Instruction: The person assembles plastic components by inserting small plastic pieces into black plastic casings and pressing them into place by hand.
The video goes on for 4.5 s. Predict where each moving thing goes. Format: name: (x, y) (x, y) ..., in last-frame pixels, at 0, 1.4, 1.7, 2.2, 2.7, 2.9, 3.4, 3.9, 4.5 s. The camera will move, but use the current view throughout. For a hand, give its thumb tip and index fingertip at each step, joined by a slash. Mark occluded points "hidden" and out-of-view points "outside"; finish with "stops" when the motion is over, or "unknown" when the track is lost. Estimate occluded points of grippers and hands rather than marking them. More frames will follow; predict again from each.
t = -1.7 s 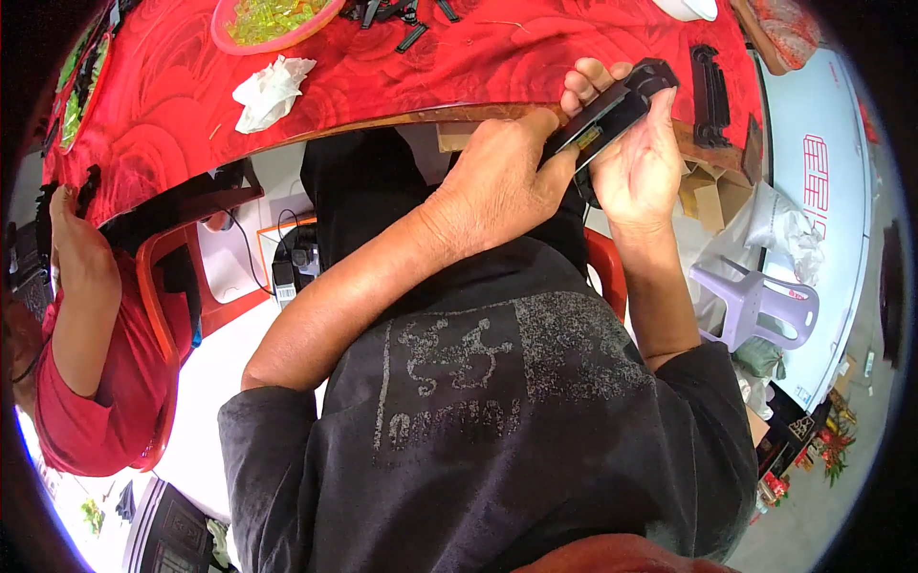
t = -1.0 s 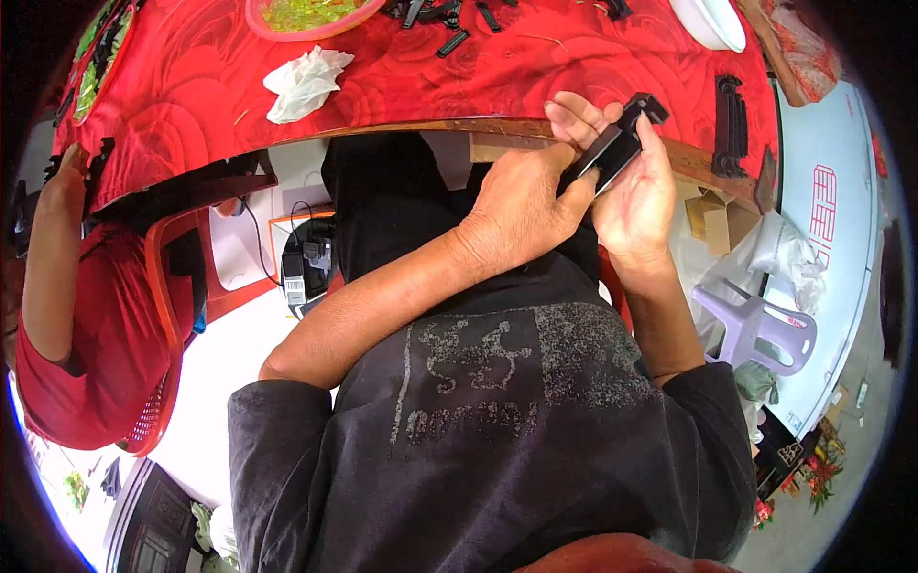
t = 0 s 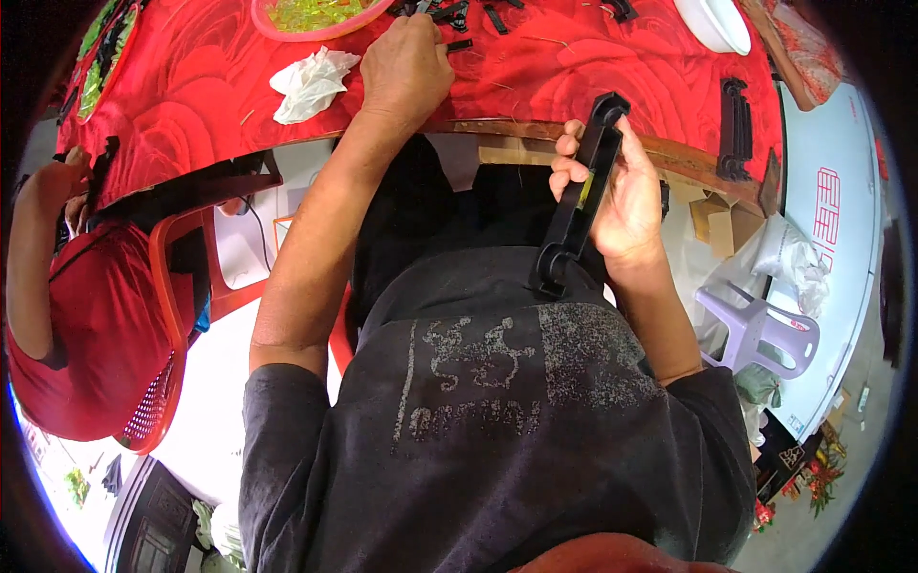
long black plastic casing: (581, 193) (565, 145) (612, 152) (584, 159) (564, 141) (564, 146) (552, 173) (529, 168) (545, 171)
small black plastic insert: (456, 46) (458, 40) (463, 97) (494, 113) (529, 134) (536, 139) hidden hidden hidden
left hand: (440, 44)/(429, 38) (450, 49)/(437, 53) (450, 97)/(441, 103) (322, 105)/(324, 114) (508, 145)/(499, 148) (514, 148)/(508, 158) (527, 146)/(531, 136) (507, 146)/(517, 134) (536, 154)/(541, 144)
right hand: (622, 121)/(571, 126) (604, 70)/(538, 67) (651, 88)/(595, 79) (631, 97)/(589, 98) (631, 98)/(573, 91) (625, 101)/(565, 97) (602, 110)/(543, 116) (556, 156)/(515, 160) (575, 152)/(529, 172)

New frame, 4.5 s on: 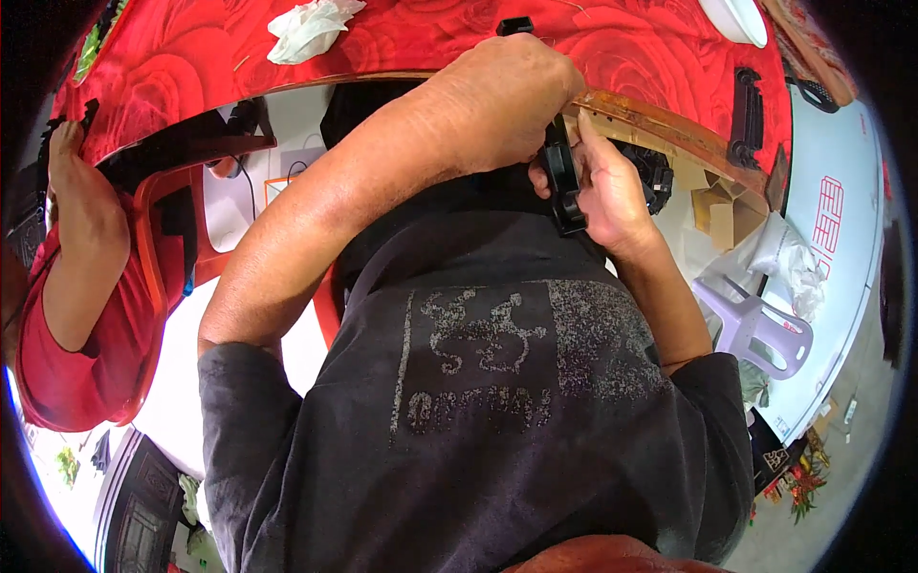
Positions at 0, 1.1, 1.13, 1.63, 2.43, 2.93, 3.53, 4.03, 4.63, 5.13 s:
long black plastic casing: (554, 129) (579, 128) (579, 128) (579, 129) (583, 127) (583, 125) (594, 125) (596, 96) stops
left hand: (546, 108)/(551, 99) (552, 121)/(555, 111) (553, 119)/(555, 111) (554, 113)/(558, 105) (565, 117)/(572, 83) (566, 105)/(567, 77) (573, 109)/(573, 76) (579, 93)/(573, 79) (583, 102)/(573, 85) (583, 111)/(577, 83)
right hand: (586, 113)/(536, 130) (621, 119)/(569, 125) (623, 118)/(569, 125) (618, 118)/(564, 125) (591, 157)/(573, 124) (585, 148)/(578, 143) (592, 145)/(585, 143) (604, 127)/(597, 125) (603, 129)/(597, 127) (599, 121)/(597, 123)

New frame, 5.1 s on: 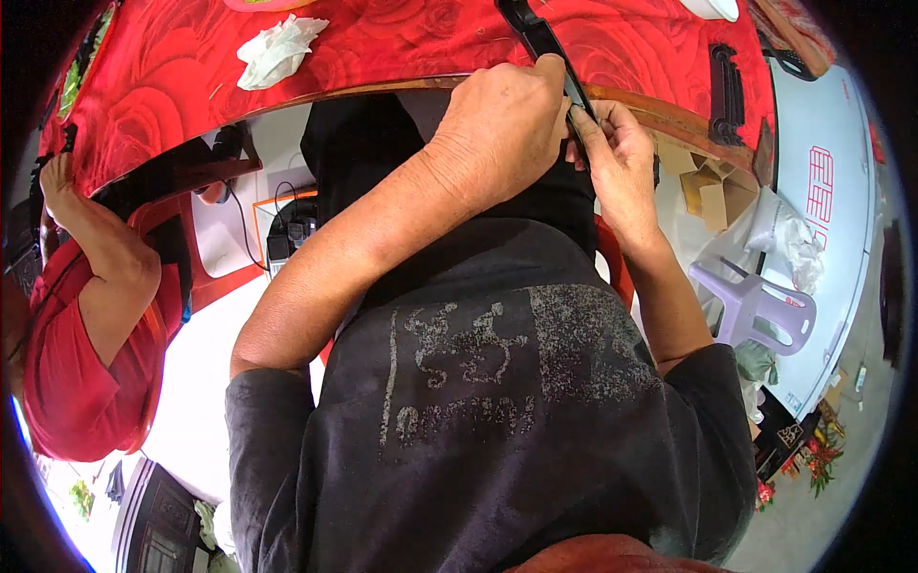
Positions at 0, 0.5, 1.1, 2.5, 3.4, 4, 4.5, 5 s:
long black plastic casing: (571, 92) (567, 78) (554, 97) (551, 116) (552, 108) (557, 107) (553, 111) (543, 111)
small black plastic insert: hidden (567, 77) hidden hidden (565, 105) (562, 106) (560, 112) (550, 110)
left hand: (553, 104)/(545, 77) (555, 96)/(524, 61) (545, 100)/(542, 75) (543, 140)/(553, 88) (546, 115)/(530, 91) (559, 113)/(539, 98) (550, 121)/(530, 113) (548, 123)/(528, 117)
right hand: (572, 113)/(570, 115) (572, 107)/(567, 110) (601, 103)/(561, 95) (602, 96)/(576, 96) (610, 93)/(577, 92) (604, 96)/(574, 96) (592, 101)/(567, 105) (594, 97)/(557, 99)

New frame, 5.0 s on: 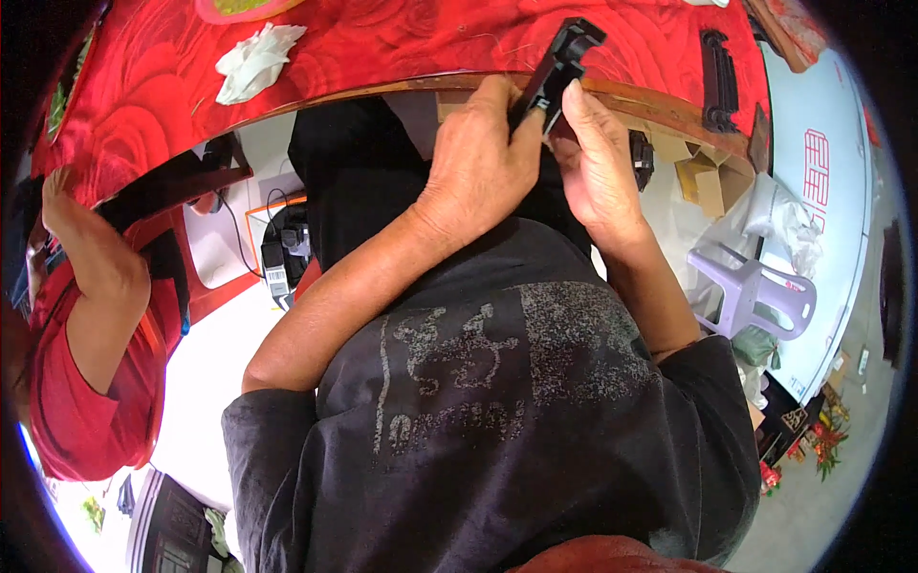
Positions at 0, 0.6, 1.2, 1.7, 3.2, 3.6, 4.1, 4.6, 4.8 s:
long black plastic casing: (531, 106) (529, 105) (528, 104) (523, 103) (527, 127) (525, 130) (539, 144) (543, 137) (518, 93)
left hand: (537, 118)/(516, 113) (526, 113)/(517, 116) (535, 109)/(518, 121) (531, 109)/(524, 122) (523, 141)/(514, 130) (523, 139)/(516, 125) (522, 160)/(522, 130) (530, 104)/(538, 75) (498, 90)/(476, 75)
right hand: (583, 89)/(545, 93) (584, 74)/(526, 75) (568, 84)/(522, 71) (559, 89)/(512, 76) (577, 93)/(536, 86) (587, 93)/(569, 81) (543, 163)/(531, 121) (531, 152)/(521, 130) (528, 132)/(517, 113)

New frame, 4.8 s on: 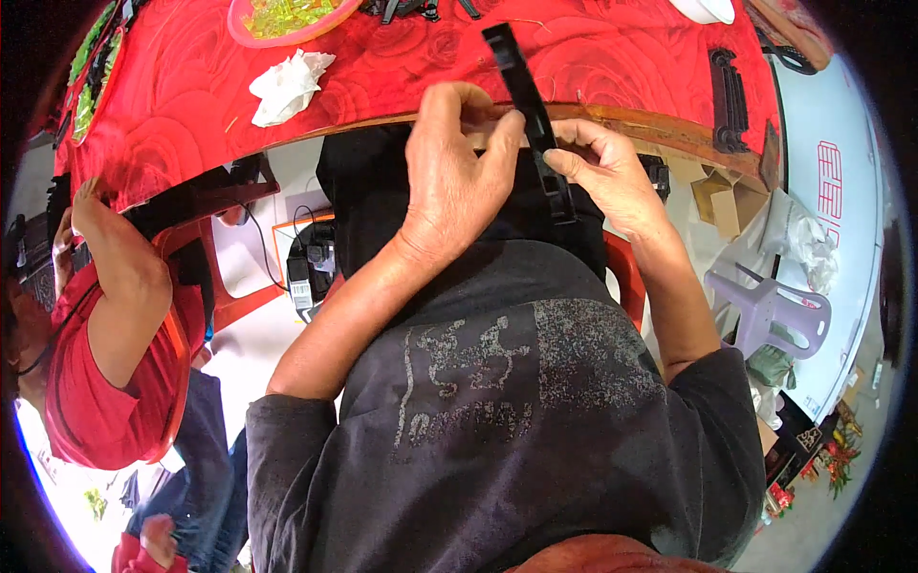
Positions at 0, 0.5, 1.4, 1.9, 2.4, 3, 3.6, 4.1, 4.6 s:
long black plastic casing: (534, 122) (532, 128) (564, 143) (568, 142) (571, 146) (577, 149) (579, 151) stops
small black plastic insert: hidden hidden (567, 146) (571, 145) hidden hidden hidden (581, 161) (583, 159)
left hand: (515, 120)/(494, 105) (532, 136)/(525, 127) (542, 160)/(539, 157) (558, 158)/(554, 169) (565, 158)/(561, 179) (577, 155)/(569, 194) (573, 160)/(571, 205) (570, 173)/(576, 178) (566, 170)/(572, 176)
right hand: (543, 159)/(533, 141) (544, 145)/(534, 137) (631, 87)/(615, 50) (629, 92)/(614, 51) (631, 99)/(617, 57) (630, 103)/(612, 56) (629, 108)/(606, 55) (631, 108)/(618, 64) (636, 111)/(625, 68)

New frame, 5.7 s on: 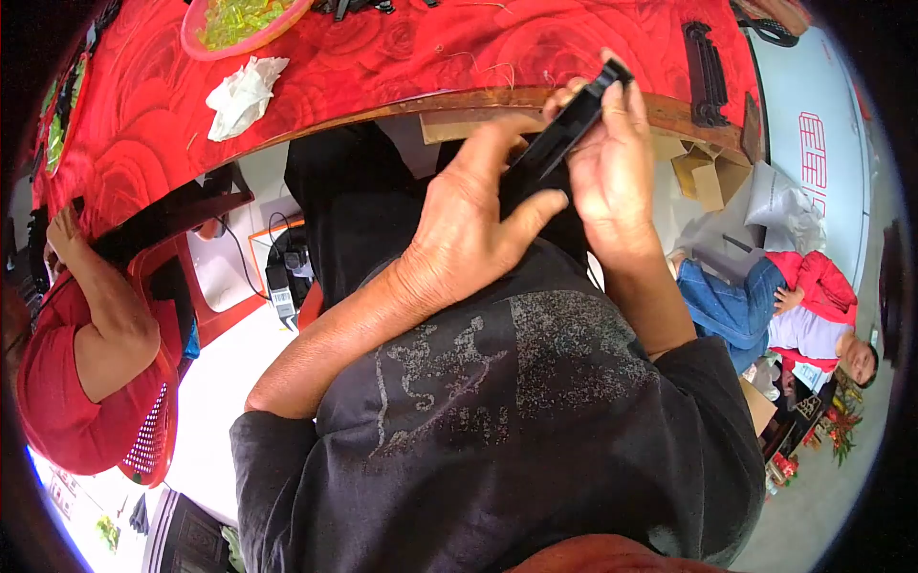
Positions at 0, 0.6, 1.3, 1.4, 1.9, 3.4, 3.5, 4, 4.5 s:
left hand: (547, 193)/(530, 129) (542, 209)/(561, 141) (544, 207)/(561, 144) (540, 209)/(561, 147) (544, 210)/(563, 148) (543, 222)/(559, 146) (536, 226)/(556, 151) (541, 211)/(563, 134) (537, 217)/(562, 145)

